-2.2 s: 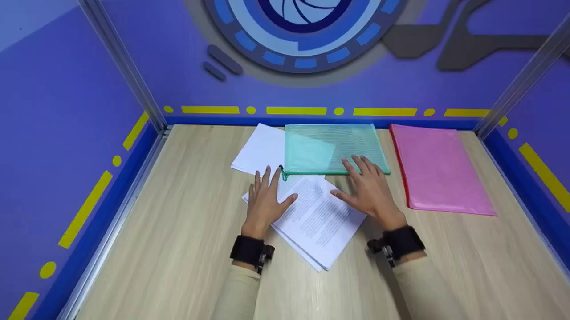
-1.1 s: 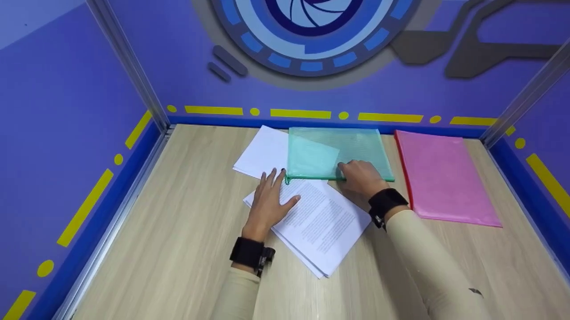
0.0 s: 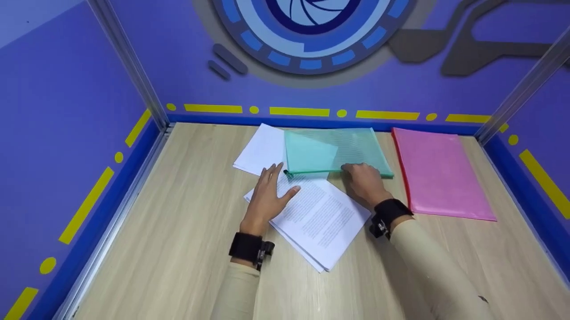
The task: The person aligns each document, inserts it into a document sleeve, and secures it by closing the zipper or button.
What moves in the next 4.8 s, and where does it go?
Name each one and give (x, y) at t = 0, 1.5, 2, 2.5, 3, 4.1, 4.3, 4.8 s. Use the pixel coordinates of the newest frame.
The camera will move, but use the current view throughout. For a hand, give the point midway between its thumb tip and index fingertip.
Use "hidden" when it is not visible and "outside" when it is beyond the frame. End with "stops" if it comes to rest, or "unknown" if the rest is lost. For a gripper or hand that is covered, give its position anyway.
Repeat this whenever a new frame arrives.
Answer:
green mesh zipper document sleeve: (336, 152) (352, 174) (372, 172) (392, 187) (398, 187) (375, 194) (388, 196) (390, 203)
left hand: (292, 178) (305, 190) (320, 183) (341, 196) (344, 204) (341, 203) (341, 201) (337, 202)
right hand: (349, 172) (361, 177) (363, 179) (333, 212) (333, 211) (329, 216) (331, 215) (335, 214)

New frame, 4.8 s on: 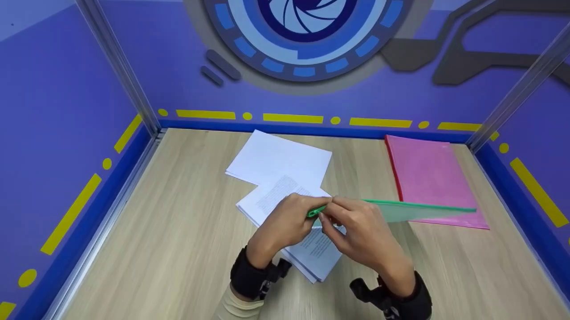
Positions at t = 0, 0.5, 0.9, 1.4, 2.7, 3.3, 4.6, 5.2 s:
green mesh zipper document sleeve: (383, 213) (382, 218) (381, 219) (380, 218) (376, 215) (376, 215) (371, 214) (369, 213)
right hand: (328, 224) (331, 221) (332, 220) (333, 219) (340, 214) (342, 213) (344, 211) (346, 209)

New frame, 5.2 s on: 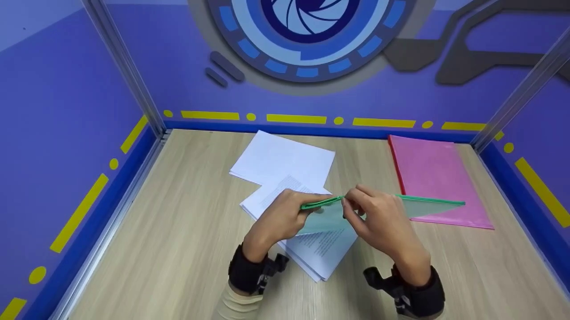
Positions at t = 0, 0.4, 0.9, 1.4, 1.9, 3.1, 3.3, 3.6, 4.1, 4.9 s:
green mesh zipper document sleeve: (372, 212) (371, 211) (370, 211) (368, 210) (365, 209) (361, 209) (361, 209) (359, 209) (358, 207) (353, 206)
left hand: (327, 206) (325, 206) (322, 205) (321, 205) (321, 203) (320, 201) (320, 202) (319, 202) (317, 201) (313, 199)
right hand: (349, 208) (351, 206) (353, 205) (354, 203) (358, 201) (364, 202) (364, 200) (365, 200) (369, 200) (371, 195)

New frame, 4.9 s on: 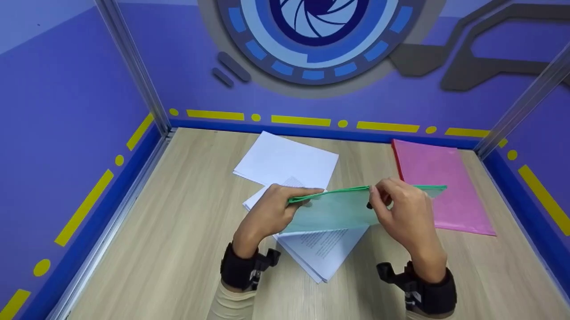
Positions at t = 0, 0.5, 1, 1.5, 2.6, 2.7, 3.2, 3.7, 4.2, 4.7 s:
green mesh zipper document sleeve: (357, 208) (354, 207) (350, 206) (344, 204) (331, 201) (329, 200) (324, 196) (321, 198) (324, 194) (334, 188)
left hand: (317, 200) (315, 199) (310, 196) (302, 193) (284, 184) (283, 182) (275, 178) (268, 178) (268, 176) (273, 174)
right hand: (375, 197) (377, 195) (377, 195) (376, 197) (382, 195) (383, 195) (391, 193) (405, 191) (414, 186) (424, 178)

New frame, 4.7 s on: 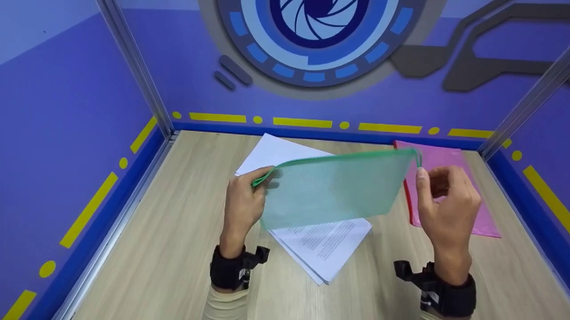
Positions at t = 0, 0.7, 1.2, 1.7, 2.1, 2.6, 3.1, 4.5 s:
green mesh zipper document sleeve: (335, 189) (402, 184) (432, 176) (451, 172) (414, 189) (393, 218) stops
left hand: (274, 176) (325, 193) (349, 202) (375, 215) (379, 233) (370, 245) (360, 215) (367, 227)
right hand: (425, 179) (395, 184) (415, 183) (391, 194) (373, 203) (363, 212) (361, 216) (369, 207)

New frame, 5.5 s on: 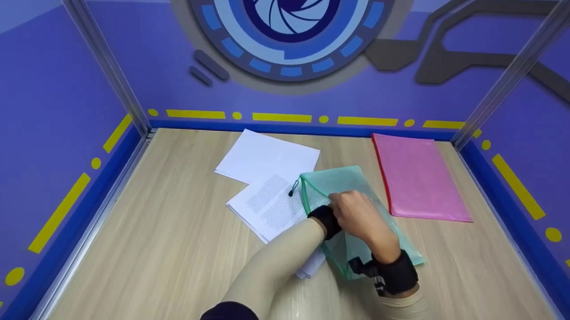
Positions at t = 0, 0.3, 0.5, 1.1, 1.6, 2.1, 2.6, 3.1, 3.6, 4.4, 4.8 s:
green mesh zipper document sleeve: (356, 218) (362, 215) (355, 214) (355, 212) (358, 208) stops
stack of printed white pages: (285, 220) (285, 220) (285, 220) (285, 220) (285, 220) (285, 222) (288, 221) (284, 214) (267, 203) (258, 241) (258, 226)
right hand: (341, 209) (351, 201) (354, 194) (360, 187) stops

